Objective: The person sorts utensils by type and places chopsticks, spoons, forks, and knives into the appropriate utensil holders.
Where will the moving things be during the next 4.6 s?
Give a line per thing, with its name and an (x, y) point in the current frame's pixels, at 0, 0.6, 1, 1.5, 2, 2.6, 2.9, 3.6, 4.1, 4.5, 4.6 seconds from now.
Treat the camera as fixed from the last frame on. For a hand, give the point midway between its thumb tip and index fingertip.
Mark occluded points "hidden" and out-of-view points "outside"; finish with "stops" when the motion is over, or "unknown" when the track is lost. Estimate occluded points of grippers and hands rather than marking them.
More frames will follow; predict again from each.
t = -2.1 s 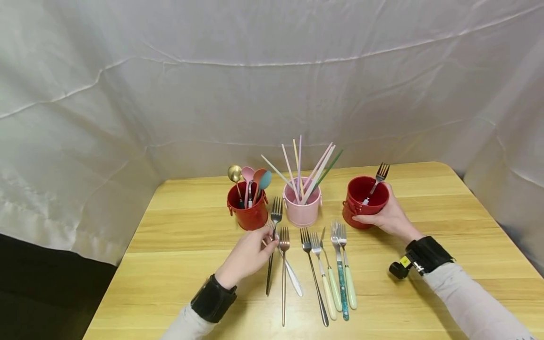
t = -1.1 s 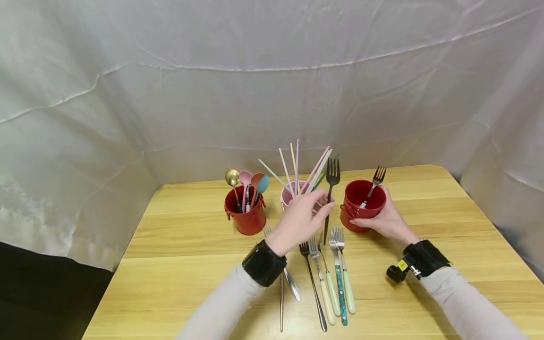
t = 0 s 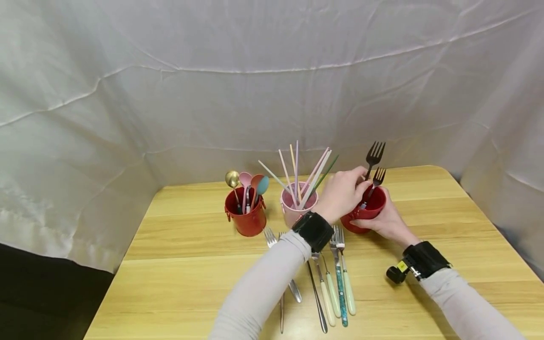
black fork: (367, 176) (382, 187) stops
copper fork: (282, 304) (282, 304) (282, 304) (282, 304) (282, 304) (280, 275) (281, 275) (277, 274) (274, 266) (275, 262) (276, 262)
left hand: (371, 179) (359, 189) (338, 205) (294, 236) (283, 266) (285, 272) (284, 270) (281, 266) (277, 258) (280, 252) (281, 251)

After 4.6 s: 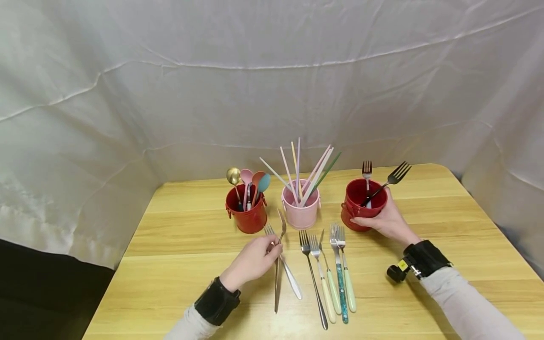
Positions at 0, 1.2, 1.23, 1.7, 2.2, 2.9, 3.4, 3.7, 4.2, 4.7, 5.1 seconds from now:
copper fork: (278, 261) (330, 208) (332, 204) (360, 162) (372, 165) (385, 188) stops
left hand: (282, 249) (338, 202) (341, 199) (369, 162) (379, 164) (361, 178) (328, 208) (294, 227) (277, 251) (283, 255) (288, 257)

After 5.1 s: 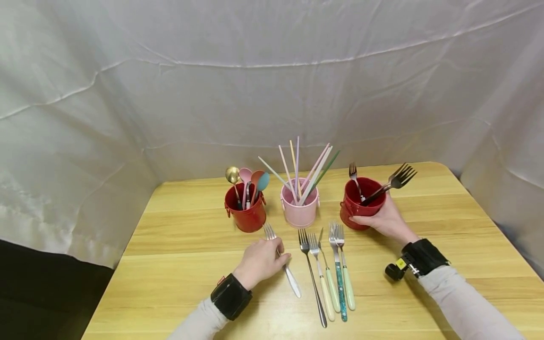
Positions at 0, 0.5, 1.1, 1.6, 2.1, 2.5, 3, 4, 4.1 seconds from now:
silver fork: (283, 262) (283, 263) (280, 265) (279, 264) (277, 265) (274, 264) (278, 257) (329, 204) (337, 194)
left hand: (287, 256) (288, 258) (287, 257) (287, 258) (281, 260) (278, 262) (284, 250) (333, 207) (342, 199)

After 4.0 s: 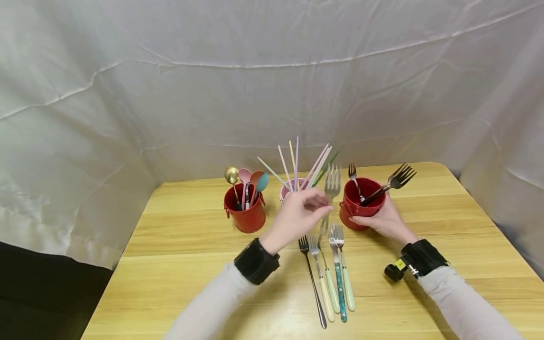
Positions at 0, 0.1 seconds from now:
silver fork: (327, 206) (336, 196)
left hand: (333, 208) (341, 199)

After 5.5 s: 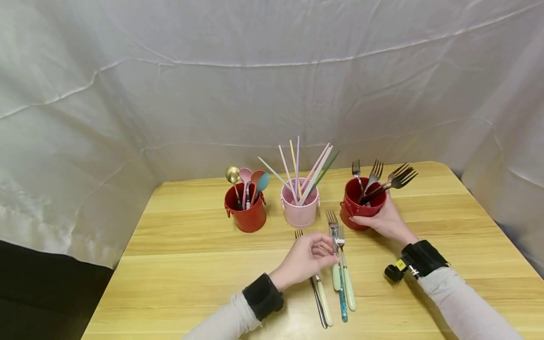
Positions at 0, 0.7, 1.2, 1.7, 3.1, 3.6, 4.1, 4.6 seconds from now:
fork with pale green handle: (335, 250) (346, 219) (356, 182) (367, 168) (385, 193) stops
left hand: (339, 254) (350, 224) (361, 188) (371, 173) (357, 195) (344, 217) (328, 251) (323, 278)

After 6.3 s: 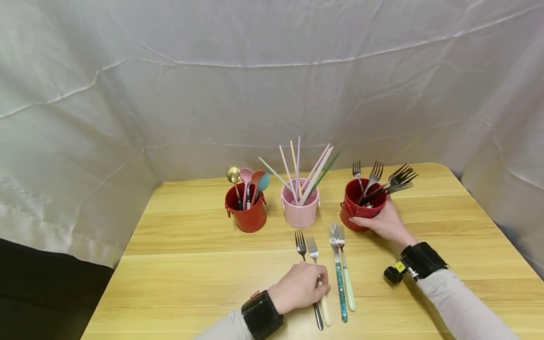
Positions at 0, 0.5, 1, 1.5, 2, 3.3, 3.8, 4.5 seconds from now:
fork with cream handle: (320, 281) (320, 281) (320, 281) (321, 280) (323, 274) (340, 228) (353, 199) (373, 167)
left hand: (328, 288) (327, 285) (327, 288) (326, 286) (326, 281) (345, 234) (357, 207) (376, 175)

